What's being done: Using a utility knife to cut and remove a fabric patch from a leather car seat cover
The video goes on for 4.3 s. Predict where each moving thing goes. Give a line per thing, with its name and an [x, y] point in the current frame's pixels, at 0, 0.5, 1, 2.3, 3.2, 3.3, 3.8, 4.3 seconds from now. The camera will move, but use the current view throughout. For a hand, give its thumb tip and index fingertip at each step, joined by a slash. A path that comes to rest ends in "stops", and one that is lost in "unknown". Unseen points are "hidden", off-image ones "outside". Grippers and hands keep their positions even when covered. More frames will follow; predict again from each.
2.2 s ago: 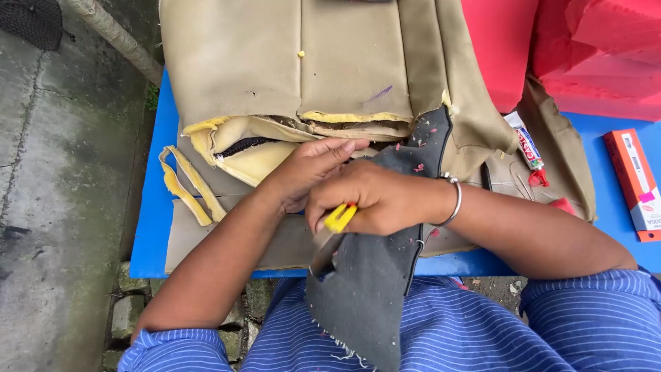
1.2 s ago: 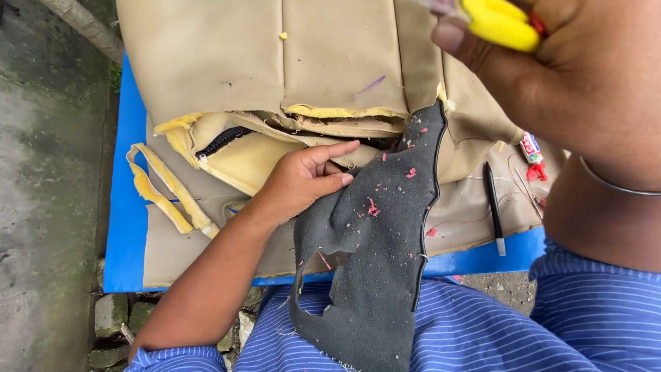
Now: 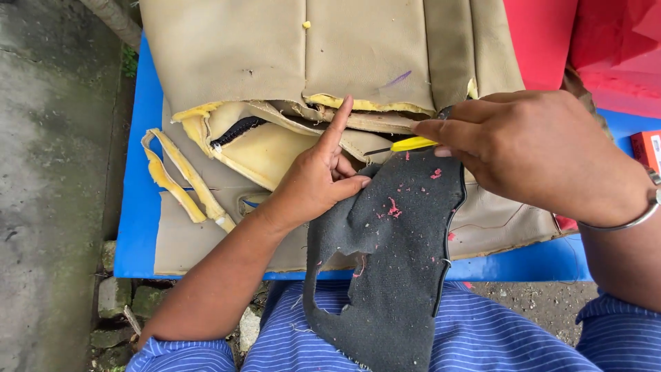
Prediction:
yellow utility knife: [411, 145] [397, 151] [420, 153] [399, 163] [394, 159] [387, 163] [416, 161] [411, 167]
left hand: [368, 184]/[348, 99] [365, 182]/[342, 94] [361, 186]/[345, 91] [363, 188]/[336, 87] [363, 189]/[338, 89] [363, 189]/[334, 90] [360, 190]/[337, 89] [360, 187]/[330, 89]
right hand: [452, 144]/[421, 126] [447, 141]/[402, 133] [478, 146]/[433, 129] [450, 159]/[419, 145] [446, 156]/[398, 133] [439, 161]/[391, 140] [464, 172]/[426, 137] [465, 168]/[418, 145]

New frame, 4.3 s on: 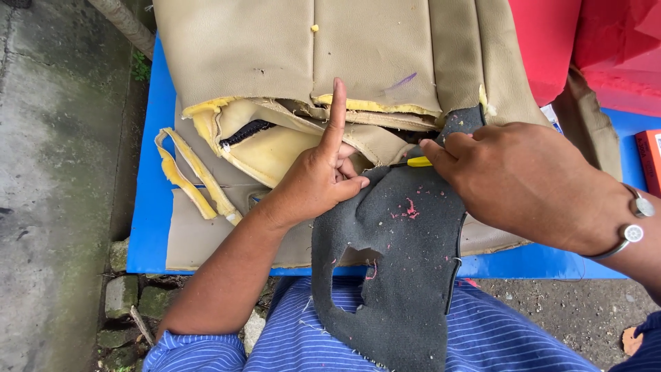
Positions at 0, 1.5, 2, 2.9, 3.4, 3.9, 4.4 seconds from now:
yellow utility knife: [417, 162] [431, 157] [393, 174] [459, 164] [456, 158] [449, 49] [439, 10]
dark grey torn fabric patch: [393, 255] [396, 253] [381, 240] [414, 240] [420, 241] [404, 203] [380, 154]
beige leather car seat cover: [336, 70] [337, 71] [342, 66] [350, 63] [350, 63] outside outside
left hand: [367, 183]/[339, 86] [373, 188]/[348, 88] [350, 138]/[358, 107] [370, 169]/[369, 150] [393, 175]/[390, 164] [398, 130]/[393, 73] [393, 95]/[403, 32]
right hand: [470, 163]/[424, 141] [484, 162]/[447, 134] [413, 188]/[405, 172] [469, 187]/[454, 186] [462, 176]/[444, 179] [454, 65]/[441, 73] [443, 29]/[431, 36]

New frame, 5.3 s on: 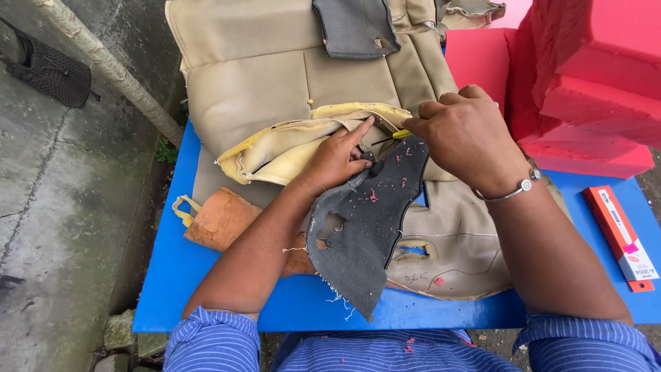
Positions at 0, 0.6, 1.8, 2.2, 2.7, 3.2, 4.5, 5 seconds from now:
yellow utility knife: [400, 134] [388, 146] [381, 149] [375, 150] [384, 146] [382, 151] [409, 128] [400, 139]
left hand: [367, 166]/[372, 116] [371, 175]/[374, 119] [368, 175]/[373, 118] [363, 173]/[372, 114] [362, 180]/[366, 111] [363, 184]/[366, 113] [366, 153]/[364, 111] [368, 175]/[362, 106]
right hand: [425, 124]/[418, 130] [412, 136]/[400, 147] [398, 146]/[395, 153] [396, 145]/[391, 154] [409, 137]/[402, 148] [401, 143]/[398, 154] [439, 131]/[414, 122] [429, 140]/[404, 129]

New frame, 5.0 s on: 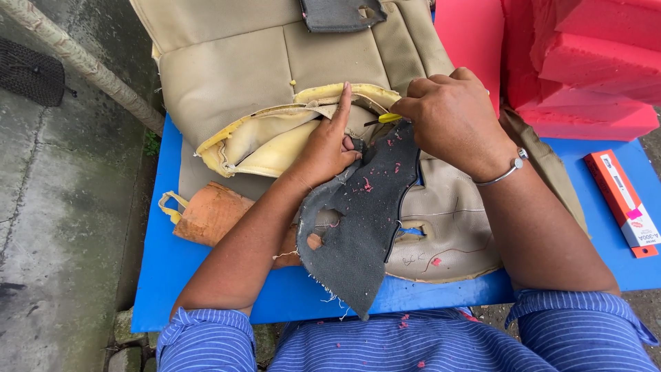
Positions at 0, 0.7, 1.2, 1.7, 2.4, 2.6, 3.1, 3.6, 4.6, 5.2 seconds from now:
yellow utility knife: [388, 118] [353, 187] [413, 151] [403, 130] [389, 167] [405, 105] [402, 114] [391, 126] [390, 128] [383, 128]
dark grey torn fabric patch: [357, 215] [348, 230] [386, 218] [369, 217] [358, 224] [361, 219] stops
left hand: [358, 157]/[347, 84] [336, 119]/[348, 87] [330, 109]/[339, 82] [343, 128]/[355, 111] [367, 145]/[358, 106] [371, 152]/[363, 101] [366, 156]/[365, 103] [366, 155]/[365, 102] [364, 155]/[358, 97] [362, 148]/[352, 96]
right hand: [419, 116]/[392, 106] [351, 179]/[338, 168] [384, 160]/[380, 161] [374, 147]/[375, 151] [383, 173]/[361, 176] [399, 122]/[400, 96] [424, 120]/[400, 99] [418, 130]/[393, 114] [411, 133]/[400, 128] [401, 137]/[390, 129]

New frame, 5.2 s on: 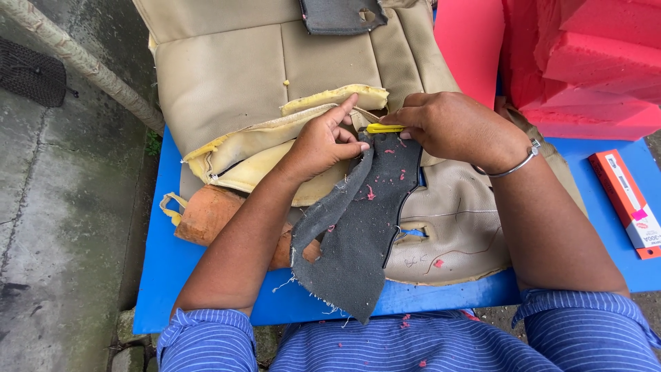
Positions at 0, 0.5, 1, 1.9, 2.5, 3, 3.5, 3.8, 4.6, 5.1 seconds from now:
yellow utility knife: [383, 128] [386, 130] [406, 122] [423, 111] [443, 34] [470, 18] [347, 228] [409, 142] [397, 144] [381, 153]
dark grey torn fabric patch: [359, 217] [359, 219] [360, 219] [393, 210] [460, 57] [440, 91] [382, 245] [380, 235] [381, 237] [377, 239]
left hand: [363, 148]/[352, 96] [363, 147]/[351, 95] [357, 147]/[361, 107] [347, 121]/[349, 129] [380, 130]/[382, 120] [374, 133]/[378, 129] [381, 152]/[387, 122] [379, 167]/[390, 121] [378, 176]/[377, 93] [374, 178]/[379, 90]
right hand: [402, 137]/[390, 129] [401, 137]/[395, 132] [432, 124]/[406, 113] [404, 144]/[407, 142] [433, 67]/[432, 59] [441, 78]/[435, 66] [360, 232]/[341, 228] [423, 156]/[389, 133] [418, 140]/[427, 147] [414, 154]/[415, 169]

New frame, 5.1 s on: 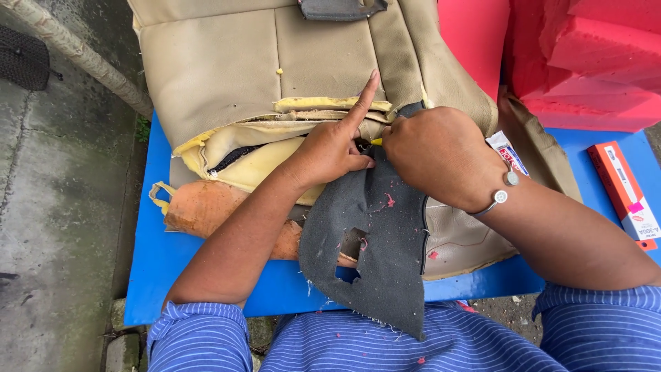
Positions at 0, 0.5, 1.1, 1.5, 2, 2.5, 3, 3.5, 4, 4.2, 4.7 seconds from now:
yellow utility knife: [377, 142] [400, 140] [389, 141] [409, 175] [376, 208] outside outside [476, 90] [439, 160] [451, 158] [444, 159]
dark grey torn fabric patch: [372, 229] [374, 232] [370, 232] [376, 229] [394, 237] [519, 64] [400, 64] [322, 90] [321, 135] [317, 130] [299, 120]
beige leather car seat cover: [293, 70] [292, 72] [290, 74] [292, 73] [293, 70] [287, 64] [285, 73] [310, 58] [304, 52] [301, 49] [297, 60]
left hand: [370, 167]/[376, 75] [357, 171]/[384, 87] [357, 170]/[375, 83] [361, 130]/[365, 87] [360, 121]/[367, 91] [363, 129]/[369, 141] [407, 142]/[429, 124] [364, 115]/[358, 64] [365, 89]/[351, 83] [355, 85]/[342, 79] [341, 158]/[380, 140]
right hand: [412, 142]/[412, 158] [435, 141]/[427, 141] [430, 139]/[427, 147] [425, 186]/[394, 150] [368, 214]/[356, 201] [478, 6]/[462, 20] [425, 34]/[424, 31] [444, 112]/[440, 100] [423, 174]/[424, 160] [437, 173]/[437, 163] [425, 176]/[420, 163]

